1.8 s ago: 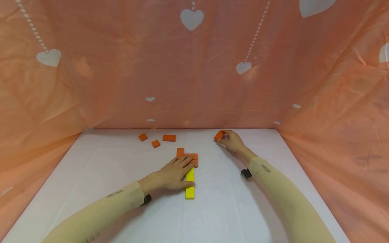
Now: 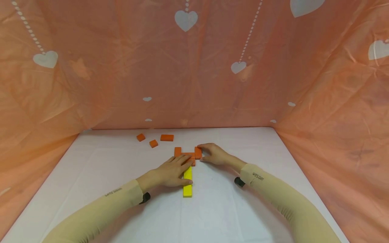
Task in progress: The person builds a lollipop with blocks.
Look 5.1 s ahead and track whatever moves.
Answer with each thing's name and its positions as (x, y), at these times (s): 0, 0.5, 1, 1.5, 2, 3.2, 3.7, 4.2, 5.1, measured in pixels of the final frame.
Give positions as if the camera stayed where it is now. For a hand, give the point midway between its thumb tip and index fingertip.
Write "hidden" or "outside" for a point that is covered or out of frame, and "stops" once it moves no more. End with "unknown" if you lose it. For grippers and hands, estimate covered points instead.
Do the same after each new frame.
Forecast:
small orange square block: (153, 144) (153, 144) (153, 144) (153, 144) (153, 144) (154, 144) (163, 140) (179, 142) (186, 150)
right hand: (196, 153) (196, 154) (196, 154) (195, 152) (188, 168) unknown

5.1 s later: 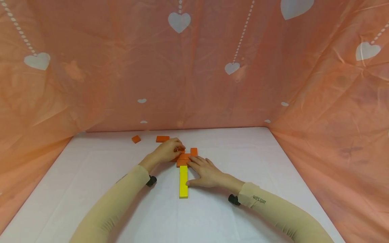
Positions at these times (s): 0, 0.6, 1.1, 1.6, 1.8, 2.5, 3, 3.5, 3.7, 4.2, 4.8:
small orange square block: (136, 139) (136, 139) (136, 139) (136, 139) (136, 139) (136, 139) (136, 139) (138, 140) (143, 139) (165, 139) (181, 146)
left hand: (181, 152) (180, 152) (180, 152) (169, 140) (157, 136) (134, 137) (135, 139) (137, 139) (142, 138) (162, 139) (180, 147)

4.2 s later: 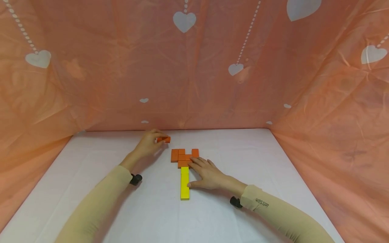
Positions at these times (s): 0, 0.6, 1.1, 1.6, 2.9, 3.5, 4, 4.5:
small orange square block: (167, 139) (182, 147) (188, 150) stops
left hand: (164, 140) (181, 147) (186, 150) (187, 151) (186, 152) (166, 138) (159, 139) (159, 140)

